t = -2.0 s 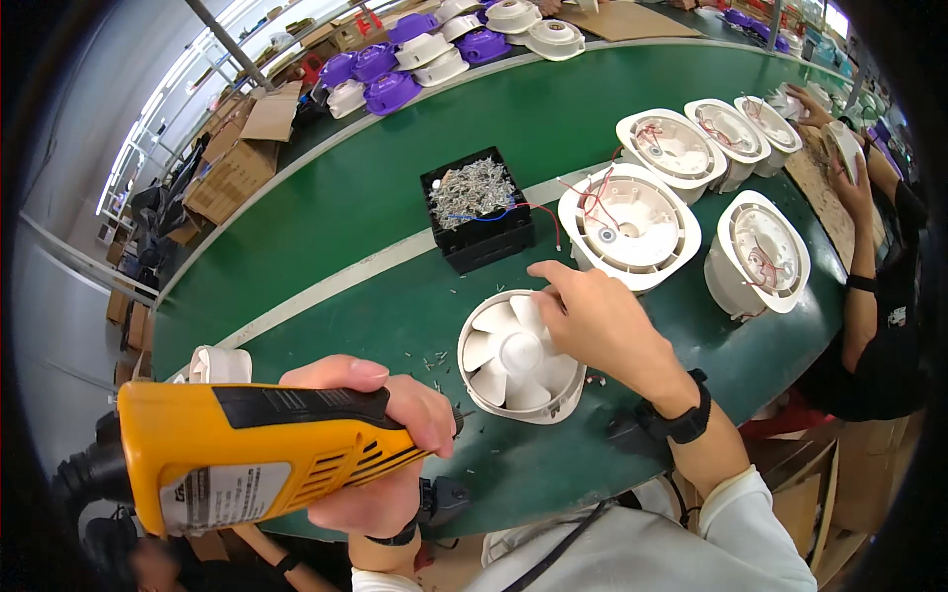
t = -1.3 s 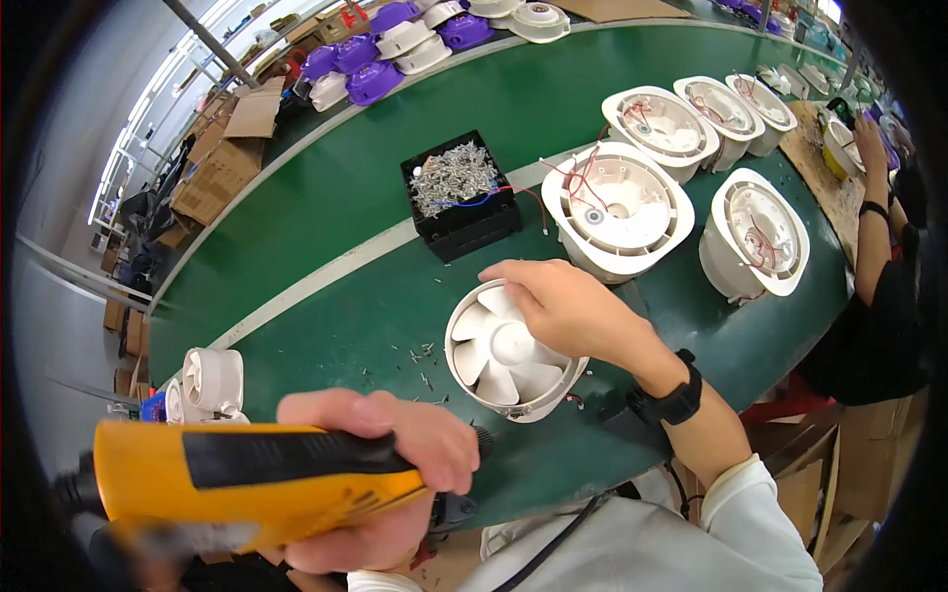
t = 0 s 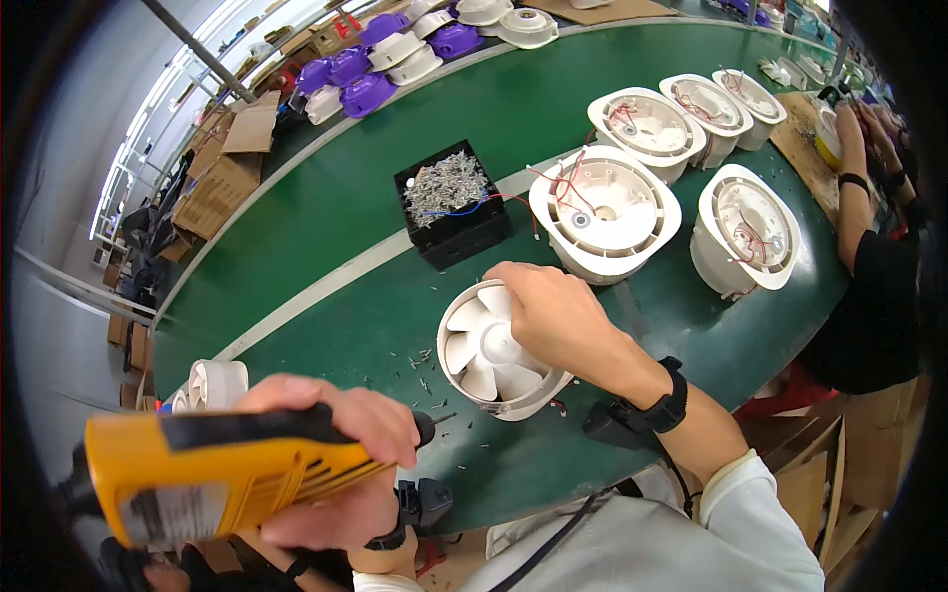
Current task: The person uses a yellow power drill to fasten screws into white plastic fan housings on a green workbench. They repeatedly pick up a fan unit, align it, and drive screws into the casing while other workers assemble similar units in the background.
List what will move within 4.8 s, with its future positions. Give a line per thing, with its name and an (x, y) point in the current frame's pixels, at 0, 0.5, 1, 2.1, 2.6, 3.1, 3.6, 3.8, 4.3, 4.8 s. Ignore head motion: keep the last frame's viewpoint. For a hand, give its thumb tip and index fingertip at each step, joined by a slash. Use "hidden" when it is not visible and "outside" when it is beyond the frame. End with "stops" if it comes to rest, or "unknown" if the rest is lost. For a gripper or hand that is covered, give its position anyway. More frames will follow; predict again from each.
yellow power drill: (237, 471) (300, 321) (303, 299) (323, 280) (239, 327) (295, 277) (477, 291) (468, 293) (451, 311) (281, 410)
white plastic fan housing: (502, 349) (498, 352) (498, 352) (513, 348) (510, 349) (521, 352) (534, 355) (533, 355) (533, 363) (505, 359)
left hand: (262, 541)/(294, 368) (348, 363)/(352, 284) (331, 341)/(342, 276) (355, 317)/(366, 281) (257, 356)/(287, 290) (335, 318)/(348, 292) (486, 342)/(459, 320) (483, 348)/(454, 326) (472, 362)/(450, 330) (342, 397)/(289, 365)
right hand: (516, 296)/(504, 283) (537, 302)/(541, 287) (559, 334)/(565, 327) (578, 321)/(584, 323) (569, 320)/(578, 320) (580, 326)/(582, 323) (583, 319)/(583, 322) (581, 317)/(589, 340) (569, 329)/(586, 317) (528, 405)/(547, 280)

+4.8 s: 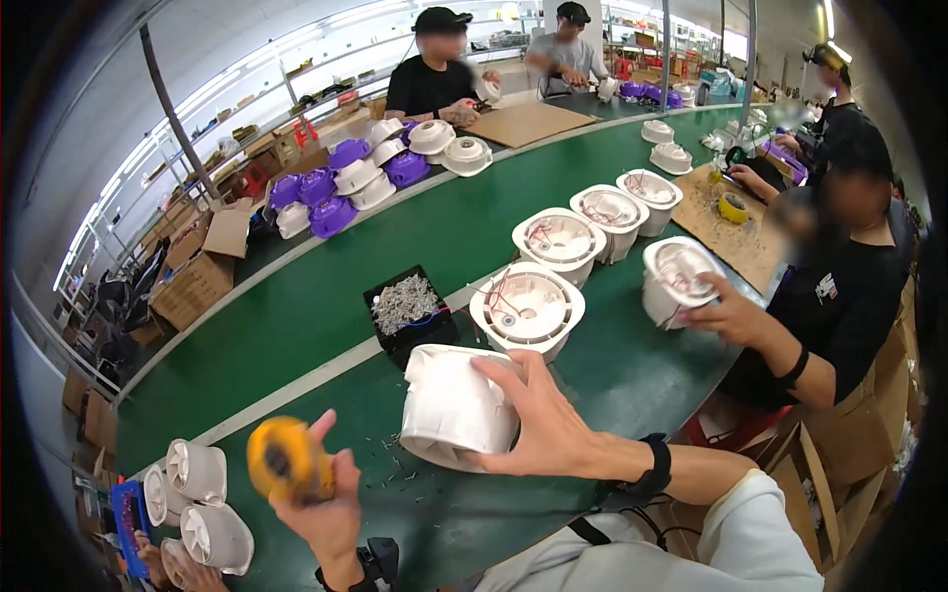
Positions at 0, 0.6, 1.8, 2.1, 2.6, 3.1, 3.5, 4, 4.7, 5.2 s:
yellow power drill: (290, 462) (289, 529) (296, 495) (249, 502) (221, 448) (212, 441) (167, 491) (161, 524) (148, 549) (227, 503)
white plastic fan housing: (459, 406) (663, 337) (680, 251) stops
white plastic fan housing: (526, 311) (526, 311) (530, 313) (598, 322) (626, 289) stops
left hand: (340, 452)/(298, 427) (290, 528)/(248, 492) (238, 581)/(243, 502) (229, 520)/(243, 457) (253, 427)/(237, 396) (256, 415)/(239, 394) (201, 464)/(183, 429) (173, 499)/(157, 458) (178, 514)/(153, 475) (255, 516)/(206, 495)
right hand: (481, 452)/(482, 360) (660, 395)/(651, 360) (551, 366)/(525, 339) (624, 362)/(597, 343) (519, 416)/(504, 393) (412, 434)/(411, 429) (424, 492)/(390, 443) (405, 468)/(379, 429) (373, 476)/(354, 431) (254, 469)/(242, 452)

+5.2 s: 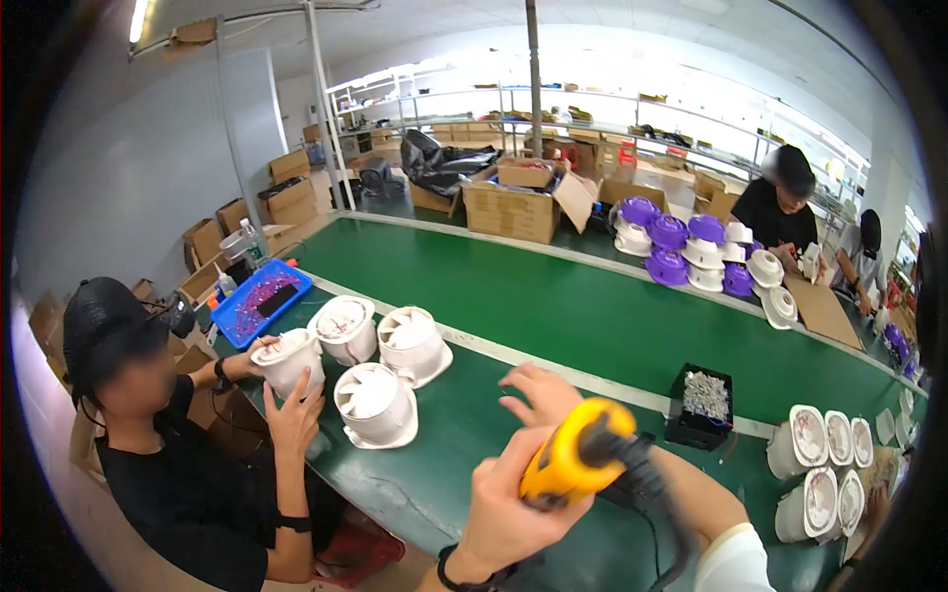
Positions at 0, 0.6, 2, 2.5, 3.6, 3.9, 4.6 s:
yellow power drill: (578, 456) (371, 521) (605, 458) (643, 460) (688, 481) (696, 496) (708, 499)
white plastic fan housing: (413, 345) (422, 343) (668, 398) (670, 555) (712, 524) stops
left hand: (590, 483)/(564, 435) (441, 517)/(412, 488) (689, 470)/(661, 425) (707, 474)/(676, 426) (695, 522)/(696, 459) (694, 539)/(703, 479) (701, 547)/(716, 487)
right hand: (507, 408)/(508, 387) (400, 380)/(398, 357) (714, 397)/(713, 405) (724, 542)/(698, 532) (681, 561)/(720, 494) (688, 566)/(715, 503) (687, 565)/(709, 511)

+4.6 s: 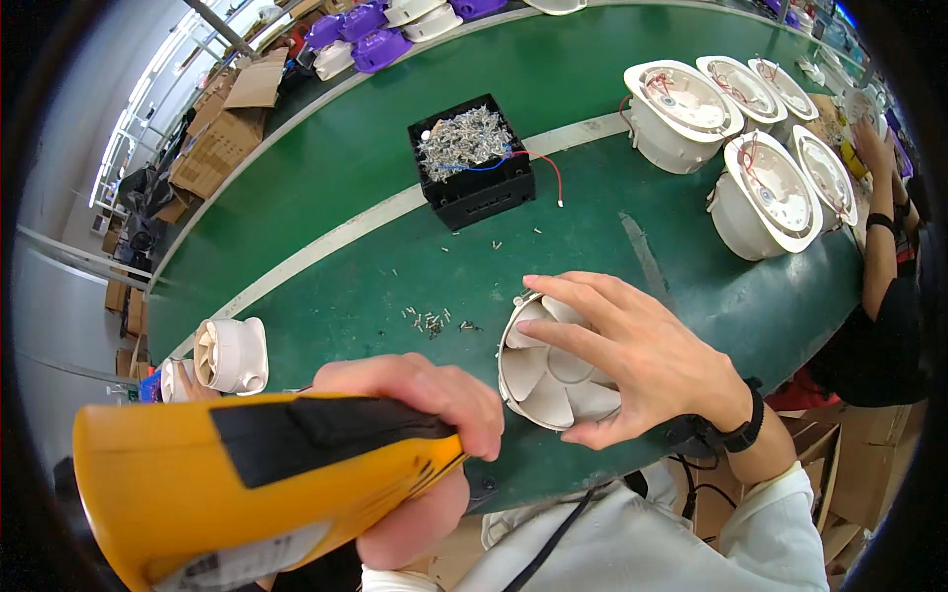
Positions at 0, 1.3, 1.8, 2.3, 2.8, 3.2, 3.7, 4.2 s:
yellow power drill: (259, 481) (273, 497) (286, 486) (246, 461) (238, 463) (341, 529) (349, 561) (259, 561)
white plastic fan housing: (563, 363) (542, 332) (546, 332) (551, 331) (568, 333) (571, 349) (560, 352) (563, 340)
left hand: (334, 569)/(395, 364) (316, 587)/(372, 371) (345, 582)/(401, 360) (275, 552)/(306, 338) (251, 556)/(312, 360) outside/(456, 412) outside/(462, 441) outside/(333, 416)
right hand: (578, 419)/(539, 329) (536, 364)/(544, 260) (543, 353)/(550, 259) (543, 350)/(558, 253) (566, 373)/(588, 258) (618, 304)/(601, 282) (604, 305)/(594, 284) (613, 300)/(613, 281)

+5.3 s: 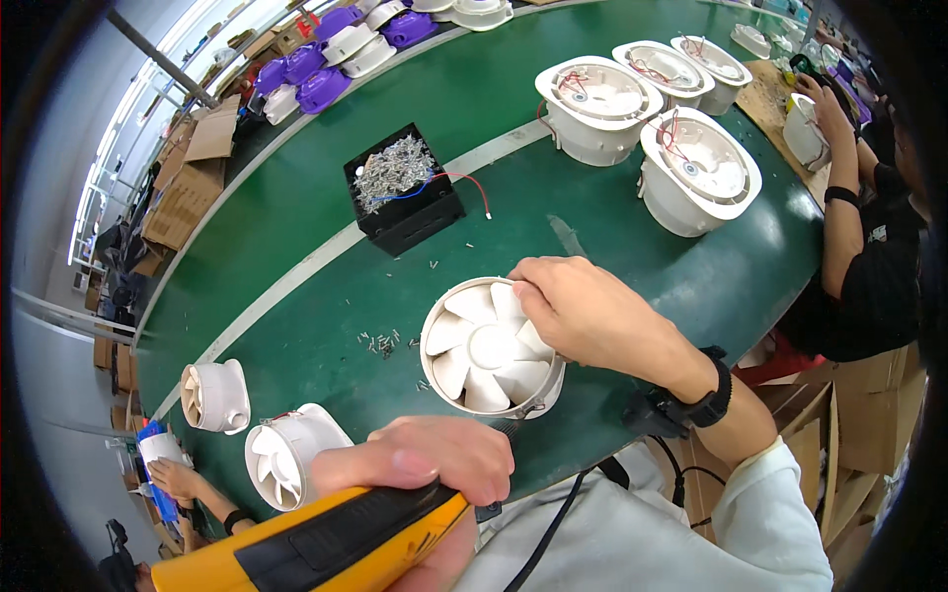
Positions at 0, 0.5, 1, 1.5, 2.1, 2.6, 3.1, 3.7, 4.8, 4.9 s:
yellow power drill: (326, 545) (363, 531) (262, 579) (353, 322) (420, 320) (424, 314) (310, 422) (284, 471) (374, 531) (344, 534)
white plastic fan housing: (492, 349) (502, 352) (501, 353) (489, 359) (491, 350) (511, 330) (610, 234) (684, 206) (709, 176) (709, 176)
left hand: outside/(380, 453) outside/(472, 410) outside/(313, 454) (401, 369)/(363, 343) (441, 362)/(408, 338) (446, 359)/(414, 331) (355, 386)/(310, 354) (303, 459)/(249, 417) (406, 479)/(349, 467) (388, 493)/(336, 480)
right hand: (527, 287)/(538, 298) (517, 300)/(525, 300) (535, 311)/(562, 298) (542, 312)/(559, 330) (536, 302)/(541, 311) (522, 293)/(550, 258) (588, 314)/(562, 231) (657, 281)/(634, 239) (292, 436)/(297, 400) (286, 432)/(296, 423)

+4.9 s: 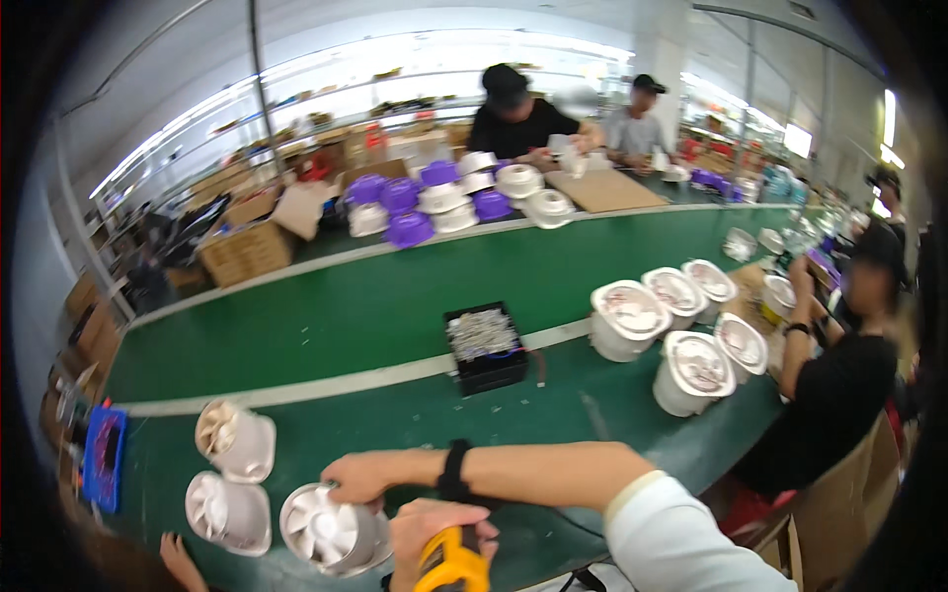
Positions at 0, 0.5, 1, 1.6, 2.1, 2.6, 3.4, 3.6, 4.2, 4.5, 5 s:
yellow power drill: (452, 564) (376, 572) (434, 488) (462, 492) (477, 488) (426, 467) (513, 502) (528, 499) (423, 470) (424, 490) (481, 497)
white plastic fan housing: (335, 527) (449, 430) (550, 462) (545, 459) (543, 461) (547, 456) (539, 465) (537, 466) (542, 455) (537, 459) (527, 461)
left hand: (495, 535)/(477, 514) (440, 545)/(399, 512) (482, 515)/(451, 447) (495, 534)/(476, 448) (543, 500)/(498, 451) (469, 481)/(434, 422) (549, 542)/(529, 461) (576, 535)/(547, 461) (463, 491)/(440, 424) (458, 517)/(440, 443) (519, 525)/(495, 453)
right hand: (334, 496)/(337, 493) (476, 396)/(474, 401) (566, 429)/(556, 425) (558, 428)/(551, 426) (556, 428)/(551, 428) (551, 410)/(546, 394) (545, 418)/(532, 424) (545, 419)/(532, 424) (559, 416)/(553, 398) (525, 405)/(505, 410) (548, 424)/(528, 413)

